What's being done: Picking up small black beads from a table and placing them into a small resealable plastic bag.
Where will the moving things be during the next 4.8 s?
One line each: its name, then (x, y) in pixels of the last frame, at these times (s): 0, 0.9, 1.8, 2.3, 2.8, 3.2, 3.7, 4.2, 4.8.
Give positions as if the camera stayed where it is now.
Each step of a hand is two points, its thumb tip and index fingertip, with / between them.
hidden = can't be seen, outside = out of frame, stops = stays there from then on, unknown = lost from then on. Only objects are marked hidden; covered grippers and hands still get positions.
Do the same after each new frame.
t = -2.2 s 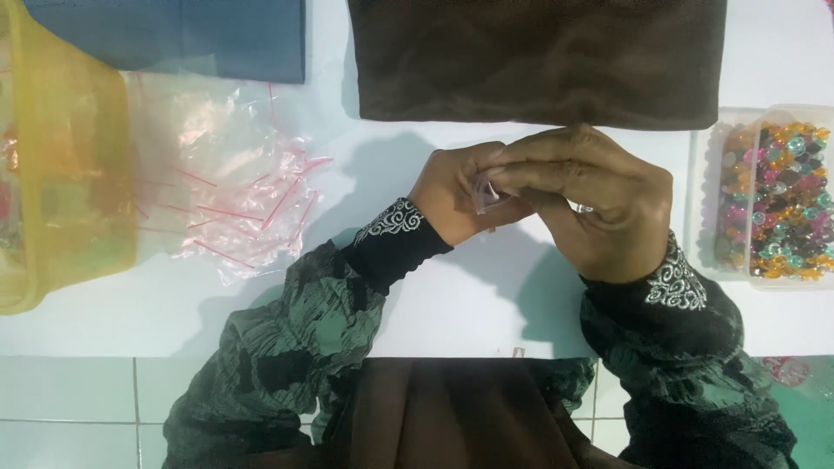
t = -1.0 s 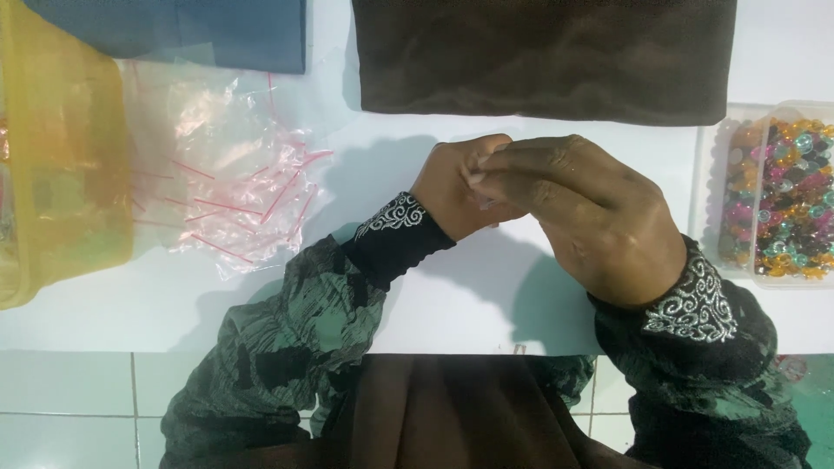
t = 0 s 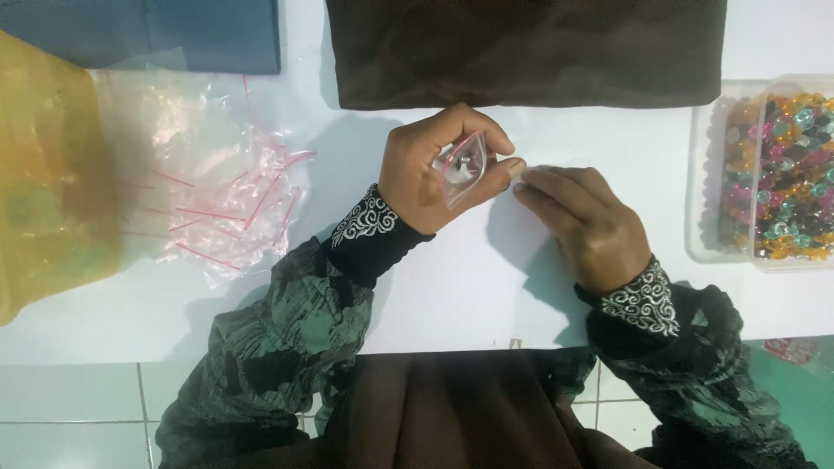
small clear zip bag of silver buttons: (463, 167) (471, 170) (469, 182) (457, 148) (467, 156) (472, 160) (473, 163) (480, 175) (474, 180)
silver button: (519, 186) hidden (456, 175) hidden hidden hidden hidden hidden hidden
silver button: (541, 171) (541, 171) (541, 171) (541, 171) (601, 179) (643, 184) hidden hidden hidden
silver button: (584, 194) (584, 194) (584, 194) (584, 194) (584, 194) (584, 194) (564, 190) (536, 185) hidden
left hand: (521, 170)/(501, 150) (520, 172)/(505, 162) (509, 184)/(499, 166) (506, 145)/(494, 136) (516, 152)/(503, 145) (521, 157)/(502, 147) (521, 164)/(505, 152) (531, 182)/(510, 170) (515, 184)/(488, 171)
right hand: (538, 200)/(522, 182) (541, 188)/(531, 195) (482, 179)/(466, 185) (507, 183)/(503, 183) (515, 225)/(510, 220) (663, 177)/(654, 161) (588, 195)/(588, 187) (531, 183)/(548, 181) (490, 172)/(464, 163)

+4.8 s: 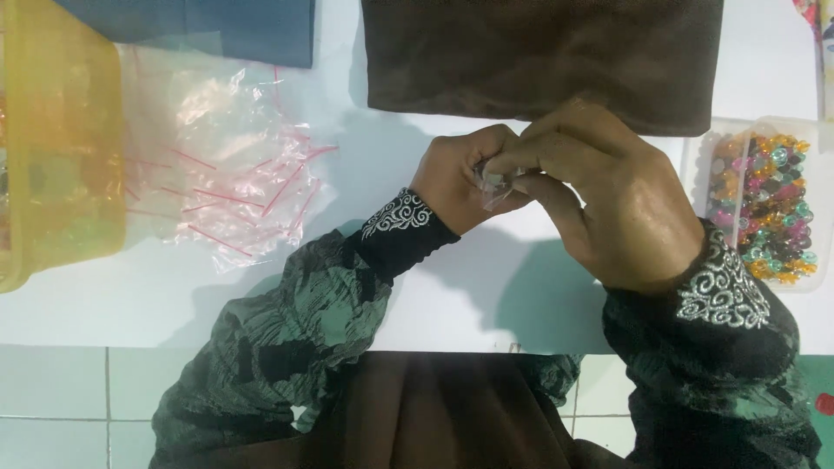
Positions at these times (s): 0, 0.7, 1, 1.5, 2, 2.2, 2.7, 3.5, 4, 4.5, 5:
small clear zip bag of silver buttons: (493, 184) (493, 185) (496, 151) (549, 134) (557, 131) (553, 139) (532, 176) (547, 147) (534, 142) (530, 166) (531, 167)
left hand: (531, 190)/(508, 175) (541, 190)/(512, 171) (543, 186)/(512, 145) (544, 164)/(552, 113) (544, 167)/(544, 120) (542, 171)/(542, 133) (540, 155)/(536, 143) (524, 126)/(521, 97) (531, 146)/(533, 125) (537, 149)/(532, 140) (534, 141)/(531, 143)
right hand: (522, 172)/(500, 161) (495, 180)/(485, 160) (495, 183)/(507, 165) (580, 130)/(587, 116) (576, 132)/(573, 121) (583, 127)/(573, 124) (553, 148)/(544, 150) (586, 126)/(571, 132) (597, 131)/(590, 116) (549, 149)/(550, 141) (561, 142)/(551, 146)

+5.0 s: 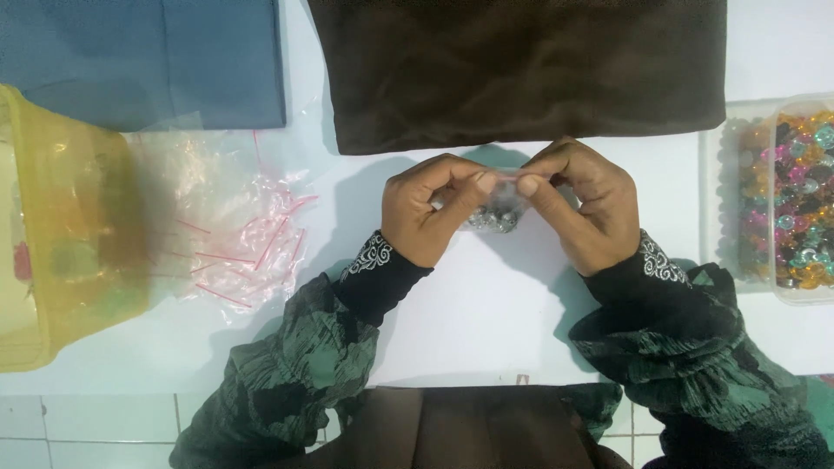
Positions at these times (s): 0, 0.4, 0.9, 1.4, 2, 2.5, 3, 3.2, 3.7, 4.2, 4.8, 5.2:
small clear zip bag of silver buttons: (496, 203) (510, 191) (633, 274) (436, 77) hidden hidden hidden hidden hidden hidden hidden hidden
left hand: (494, 179)/(494, 178) (501, 187)/(498, 179) (614, 279)/(618, 267) (418, 71)/(416, 28) (379, 58)/(395, 29) (397, 329)/(395, 261) (831, 354)/outside outside (823, 232)/outside outside (793, 228)/(792, 232) outside
right hand: (525, 174)/(518, 178) (527, 170)/(529, 158) (657, 266)/(667, 263) (497, 51)/outside (95, 146)/(118, 149) (653, 269)/(651, 252) outside outside outside outside outside outside

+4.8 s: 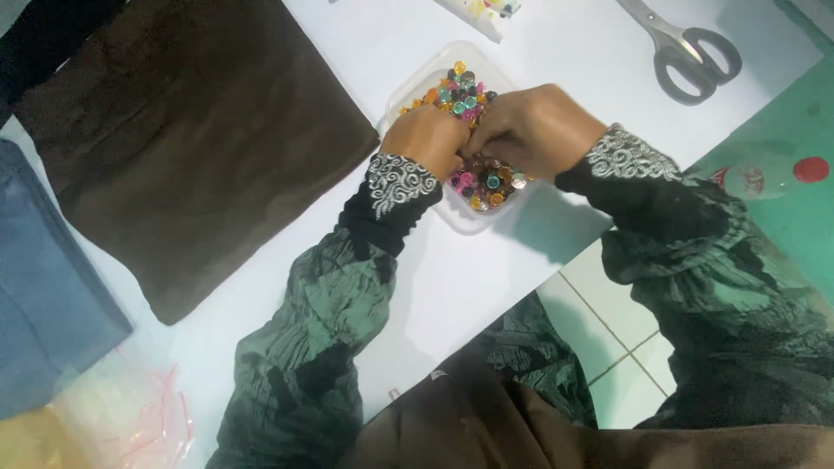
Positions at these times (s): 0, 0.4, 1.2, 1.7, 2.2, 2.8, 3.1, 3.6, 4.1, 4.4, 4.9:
bunch of small black beads: hidden hidden hidden hidden hidden (382, 102) (387, 105) (394, 110) (401, 115) hidden hidden
left hand: (448, 156)/(445, 161) (446, 158)/(452, 153) (445, 131)/(454, 121) (447, 127)/(450, 150) (454, 149)/(465, 142) (373, 78)/(391, 51) (412, 101)/(407, 97) (426, 119)/(407, 119) (413, 74)/(432, 75) (465, 95)/(472, 106) (465, 135)/(450, 156)
right hand: (475, 152)/(465, 153) (478, 181)/(466, 177) (466, 180)/(460, 177) (474, 186)/(463, 183) (478, 157)/(472, 155) (456, 156)/(456, 154) (466, 99)/(466, 106) (435, 133)/(439, 129) (504, 49)/(493, 63) (493, 89)/(486, 84) (509, 105)/(508, 107)

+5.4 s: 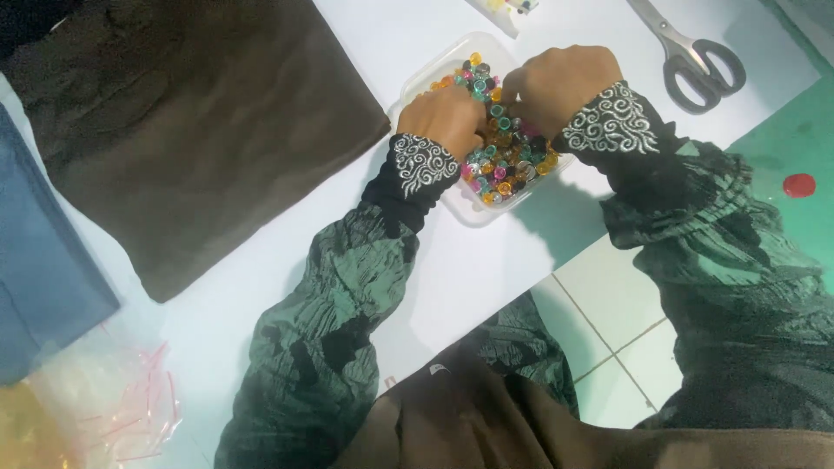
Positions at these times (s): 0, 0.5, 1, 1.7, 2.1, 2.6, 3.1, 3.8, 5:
bunch of small black beads: hidden (396, 169) (327, 213) (245, 265) (248, 263) (254, 264) (252, 265) (249, 272) (247, 289)
left hand: (480, 138)/(476, 132) (389, 136)/(413, 141) (265, 263)/(253, 228) (269, 304)/(206, 240) (275, 288)/(224, 242) (272, 294)/(223, 240) (273, 294)/(222, 241) (274, 299)/(223, 241) (280, 301)/(208, 239)
right hand: (516, 104)/(509, 102) (479, 104)/(463, 111) (268, 230)/(252, 230) (290, 236)/(260, 223) (287, 253)/(261, 244) (290, 247)/(270, 235) (287, 261)/(280, 254) (276, 254)/(271, 251) (253, 270)/(235, 273)

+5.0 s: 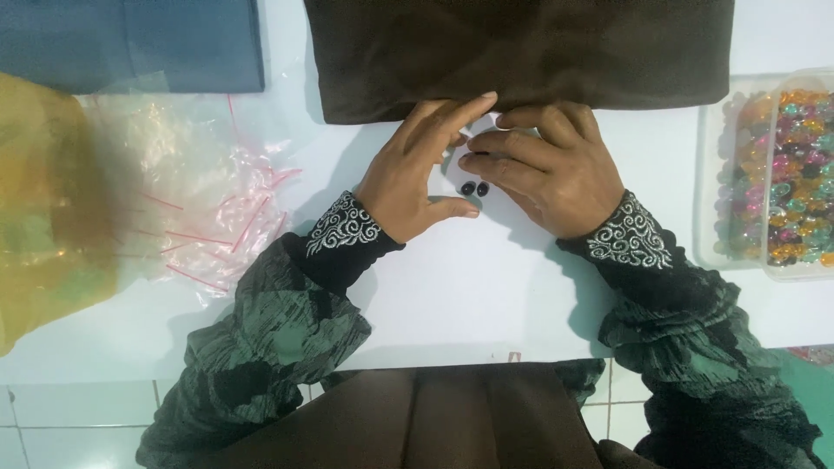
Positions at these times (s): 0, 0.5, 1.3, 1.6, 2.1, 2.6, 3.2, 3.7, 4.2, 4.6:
bunch of small black beads: (476, 188) (471, 195) (528, 158) (527, 158) (526, 160) (531, 163) (543, 155) stops
empty clear zip bag: hidden hidden hidden hidden hidden hidden hidden (118, 138) (106, 144) (349, 200)
left hand: (478, 218)/(488, 102) (476, 224)/(488, 101) (502, 182)/(518, 135) (501, 190)/(515, 138) (499, 179)/(507, 144) (513, 193)/(524, 137) (296, 210)/(217, 156) (153, 204)/(78, 163) (90, 248)/(117, 203) (347, 165)/(375, 148)
right hand: (477, 165)/(466, 159) (465, 200)/(460, 179) (548, 179)/(537, 130) (557, 182)/(552, 126) (562, 178)/(552, 131) (547, 188)/(536, 134) (449, 192)/(439, 157) (138, 141)/(100, 84) (142, 116)/(139, 122) (372, 247)/(384, 208)

